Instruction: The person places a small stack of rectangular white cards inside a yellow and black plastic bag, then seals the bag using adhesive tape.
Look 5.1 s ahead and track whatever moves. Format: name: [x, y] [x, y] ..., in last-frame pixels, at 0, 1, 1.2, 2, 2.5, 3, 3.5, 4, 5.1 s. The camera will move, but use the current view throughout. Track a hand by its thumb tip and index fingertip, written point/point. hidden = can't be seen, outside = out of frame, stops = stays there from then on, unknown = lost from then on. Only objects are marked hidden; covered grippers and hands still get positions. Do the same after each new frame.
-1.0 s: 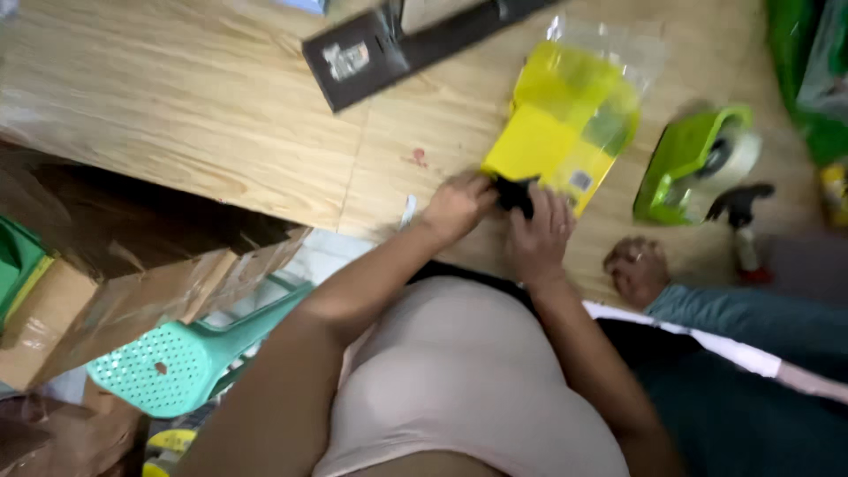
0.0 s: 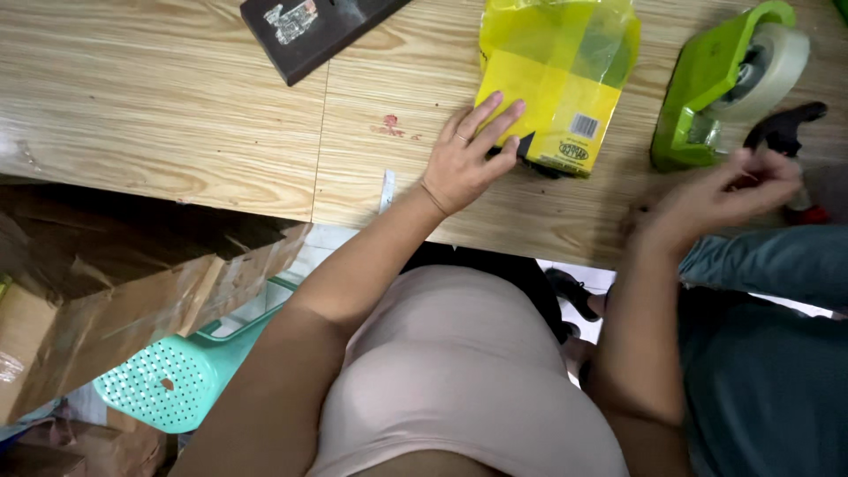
yellow and black plastic bag: [556, 82] [553, 83] [544, 77] [530, 44] [541, 35] [513, 135] [521, 136] [521, 121] [525, 106]
left hand: [517, 143]/[511, 147] [516, 143]/[508, 146] [511, 142]/[511, 139] [513, 146]/[509, 137] [535, 87]/[532, 64] [522, 130]/[509, 144] [467, 45]/[462, 59] [457, 15]/[456, 25] [532, 97]/[532, 114]
right hand: [753, 155]/[753, 161] [630, 193]/[637, 184] [545, 191]/[560, 199] [529, 149]/[548, 133] [585, 77]/[590, 53] [526, 136]/[535, 148] [598, 47]/[610, 52] [609, 3]/outside outside/[621, 1]

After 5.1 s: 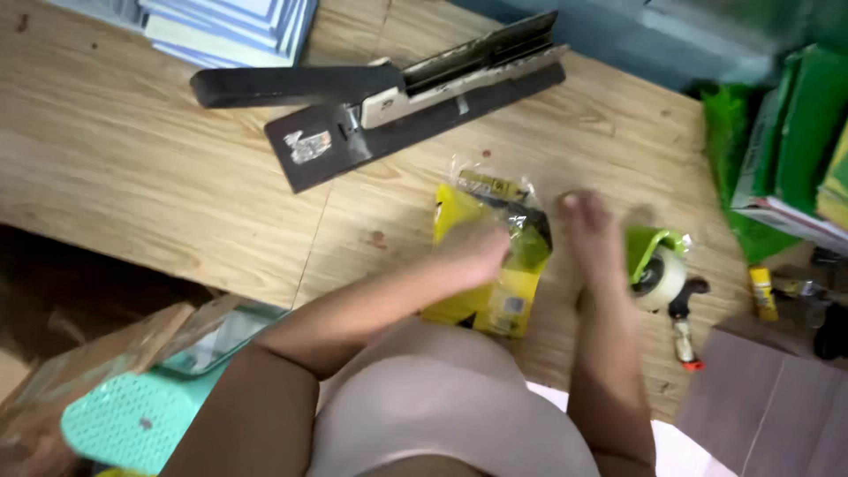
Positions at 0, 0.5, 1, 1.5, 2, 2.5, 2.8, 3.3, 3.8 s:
yellow and black plastic bag: [490, 258] [491, 255] [485, 257] [478, 262] [479, 262] [479, 277] [482, 284] [470, 287] [469, 285]
left hand: [496, 255]/[495, 263] [515, 289]/[483, 284] [521, 301]/[482, 282] [490, 219]/[488, 228] [448, 144]/[448, 151] [445, 244]/[452, 243] [484, 212]/[486, 243] [490, 199]/[497, 232] [485, 223]/[486, 210]
right hand: [570, 200]/[571, 195] [533, 198]/[538, 202] [530, 209]/[543, 205] [449, 286]/[453, 259] [437, 299]/[449, 252] [466, 232]/[485, 221] [560, 179]/[564, 176] [488, 261]/[489, 256] [467, 297]/[467, 253]

